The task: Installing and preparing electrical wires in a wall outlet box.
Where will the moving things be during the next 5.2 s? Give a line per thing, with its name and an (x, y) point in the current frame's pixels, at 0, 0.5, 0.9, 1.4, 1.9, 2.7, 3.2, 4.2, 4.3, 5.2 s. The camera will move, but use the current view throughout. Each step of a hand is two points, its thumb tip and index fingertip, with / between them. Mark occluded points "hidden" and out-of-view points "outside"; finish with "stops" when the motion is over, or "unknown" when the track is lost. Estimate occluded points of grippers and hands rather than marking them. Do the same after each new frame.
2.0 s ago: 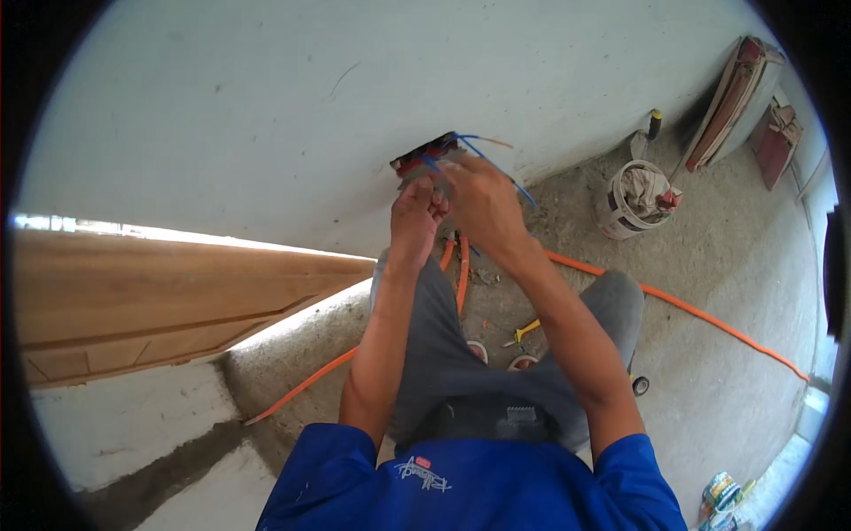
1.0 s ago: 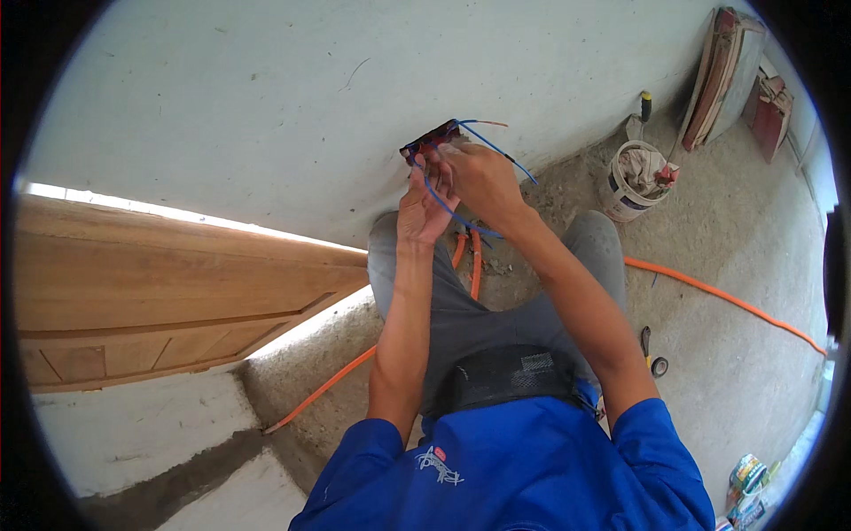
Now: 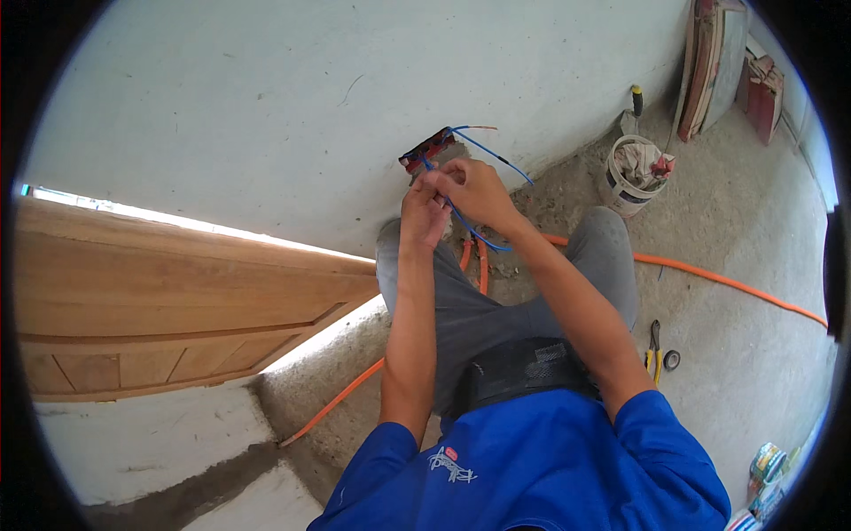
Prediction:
blue wires twisted together: (453, 208) (457, 195) (449, 202) (442, 211) (441, 158) (452, 186) (430, 209) (435, 186) (438, 188) (446, 193)
left hand: (427, 175)/(433, 164) (434, 173)/(431, 170) (435, 158)/(432, 163) (435, 167)/(425, 168) (419, 174)/(433, 169) (420, 154)/(430, 160) (425, 170)/(432, 171) (428, 179)/(441, 185) (430, 178)/(441, 180) (427, 162)/(438, 167)
right hand: (444, 178)/(448, 176) (458, 188)/(447, 186) (448, 195)/(444, 202) (447, 202)/(443, 205) (460, 168)/(460, 172) (457, 165)/(456, 162) (451, 174)/(454, 181) (439, 179)/(439, 183) (438, 177)/(439, 180) (451, 199)/(447, 206)

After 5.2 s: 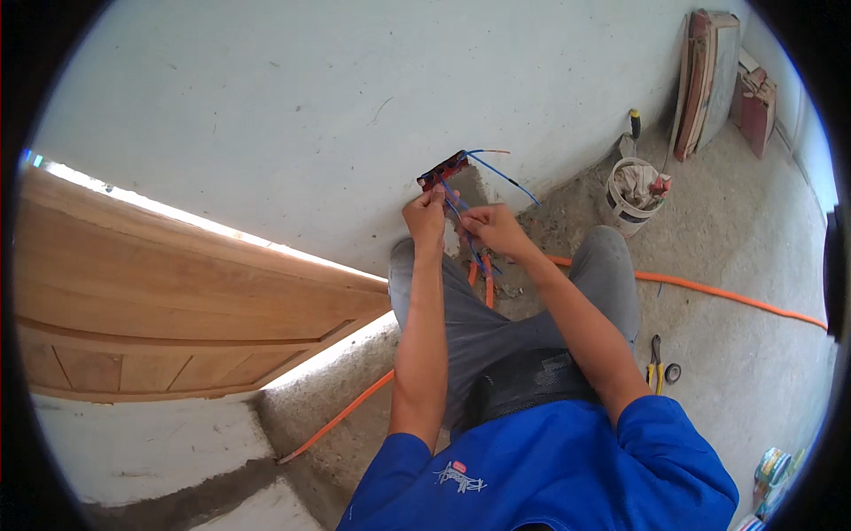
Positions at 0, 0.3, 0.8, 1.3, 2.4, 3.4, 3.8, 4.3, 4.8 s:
blue wires twisted together: (456, 212) (460, 215) (464, 209) (461, 205) (475, 207) (470, 211) (464, 199) (463, 204) (480, 208)
left hand: (438, 183)/(449, 187) (440, 185)/(450, 186) (437, 184)/(444, 181) (436, 188)/(442, 183) (453, 197)/(456, 199) (448, 200)/(450, 201) (451, 196)/(457, 197) (447, 199)/(453, 200) (454, 195)/(454, 202)
right hand: (461, 218)/(457, 225) (480, 205)/(473, 198) (467, 204)/(469, 207) (468, 205)/(466, 210) (476, 195)/(473, 207) (477, 218)/(475, 224) (463, 209)/(465, 204) (468, 207)/(469, 220) (469, 232)/(470, 221)

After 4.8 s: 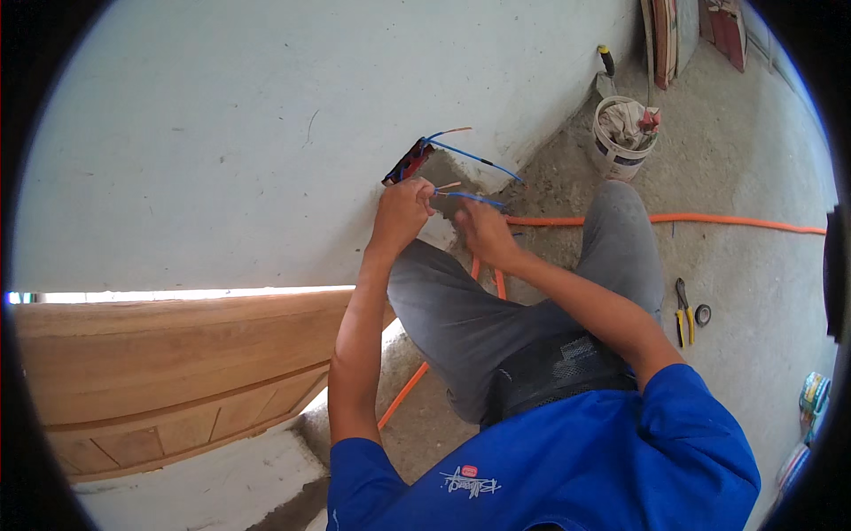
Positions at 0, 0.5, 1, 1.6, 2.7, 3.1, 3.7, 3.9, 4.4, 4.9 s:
blue wires twisted together: (457, 195) (451, 189) (446, 197) (442, 193) (431, 195) (433, 195) (434, 192) (445, 213) stops
short blue wire with stripped copper end: (445, 131) (445, 131) (445, 131) (445, 131) (445, 131) (445, 131) (445, 131) (445, 131) (432, 176) (413, 183)
left hand: (426, 190)/(428, 196) (419, 194)/(425, 194) (421, 196)/(426, 190) (421, 199)/(428, 188) (416, 199)/(423, 191) (412, 199)/(422, 189) (419, 189)/(426, 185) (417, 194)/(423, 191) (413, 195)/(418, 191) (409, 195)/(414, 191)
right hand: (453, 223)/(451, 211) (450, 189)/(447, 192) (432, 210)/(431, 222) (445, 198)/(448, 189) (435, 193)/(442, 208) (442, 198)/(444, 202) (438, 194)/(445, 201) (446, 188)/(451, 179) (457, 191)/(452, 185) (443, 213)/(432, 208)

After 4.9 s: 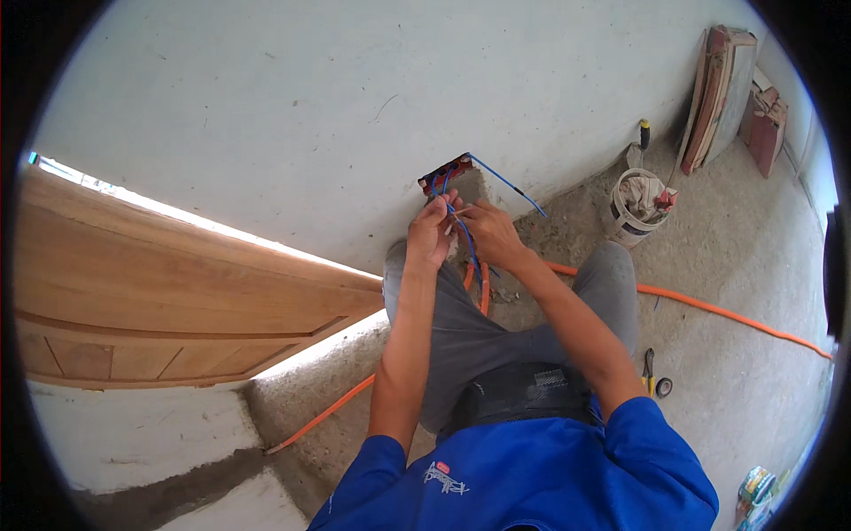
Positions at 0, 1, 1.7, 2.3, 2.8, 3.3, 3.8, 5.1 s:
blue wires twisted together: (463, 226) (464, 207) (468, 205) (472, 197) (480, 200) (487, 195) (468, 198) (491, 188)
short blue wire with stripped copper end: (447, 189) (446, 190) (449, 203) (451, 215) (452, 222) (456, 218) (466, 194) hidden
left hand: (439, 198)/(444, 196) (450, 196)/(448, 191) (452, 196)/(456, 194) (442, 198)/(458, 188) (450, 195)/(458, 188) (450, 194)/(459, 185) (448, 199)/(461, 188) (473, 193)/(473, 189)
right hand: (465, 225)/(455, 217) (468, 216)/(466, 217) (477, 218)/(475, 212) (483, 204)/(482, 201) (467, 223)/(459, 230) (464, 227)/(464, 231) (483, 203)/(488, 201) (501, 186)/(505, 184)

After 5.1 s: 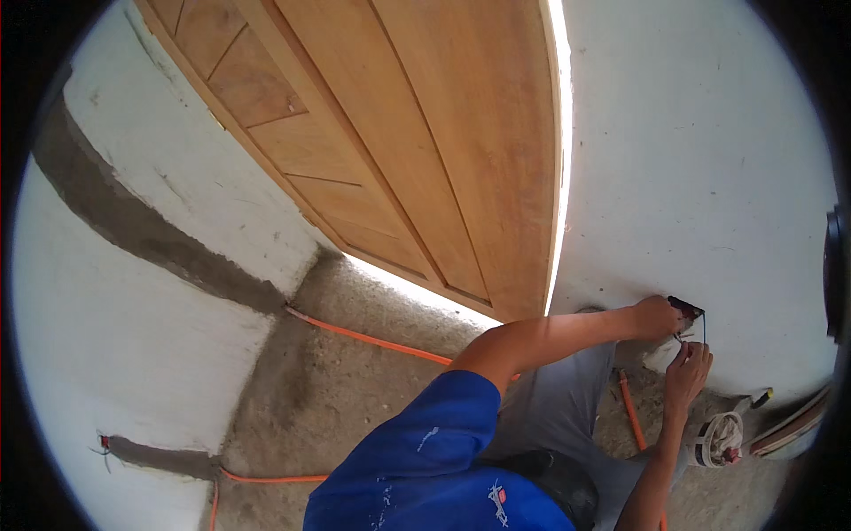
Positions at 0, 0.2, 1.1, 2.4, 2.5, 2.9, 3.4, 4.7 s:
blue wires twisted together: (681, 340) (676, 335) (683, 339) (664, 334) (664, 334) (668, 337) (658, 343) (660, 340)
left hand: (667, 329)/(669, 327) (665, 329)/(667, 327) (669, 329)/(669, 330) (651, 323)/(661, 321) (650, 322)/(660, 319) (645, 329)/(649, 328) (641, 324)/(657, 328) (647, 321)/(659, 324)
right hand: (690, 346)/(691, 347) (688, 342)/(690, 342) (693, 344)/(696, 321) (674, 332)/(676, 336) (674, 333)/(676, 337) (675, 334)/(678, 338) (675, 334)/(669, 336) (666, 333)/(661, 335)

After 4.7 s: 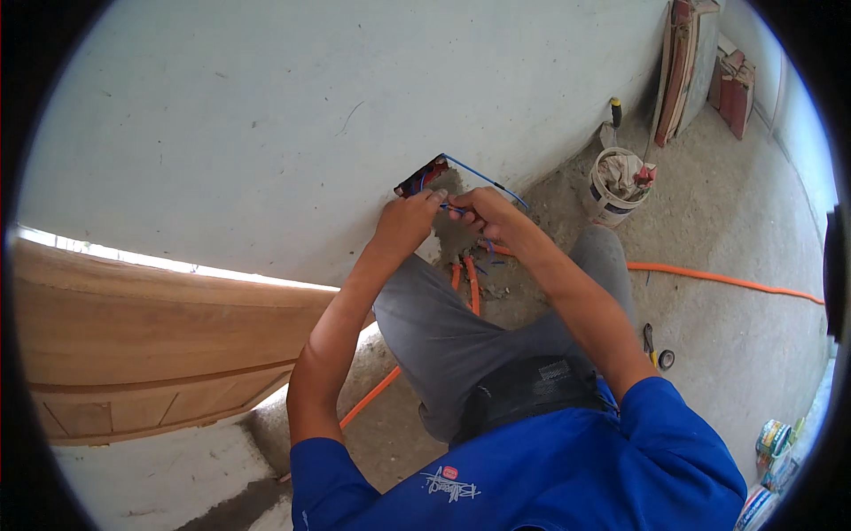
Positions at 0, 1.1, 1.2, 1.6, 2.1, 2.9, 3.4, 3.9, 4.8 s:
right hand: (452, 198)/(450, 204) (454, 202)/(453, 186) (454, 204)/(453, 189) (443, 208)/(432, 219) (465, 218)/(462, 196) (462, 198)/(465, 190) (468, 215)/(475, 184) (459, 201)/(457, 189) (454, 197)/(447, 208)

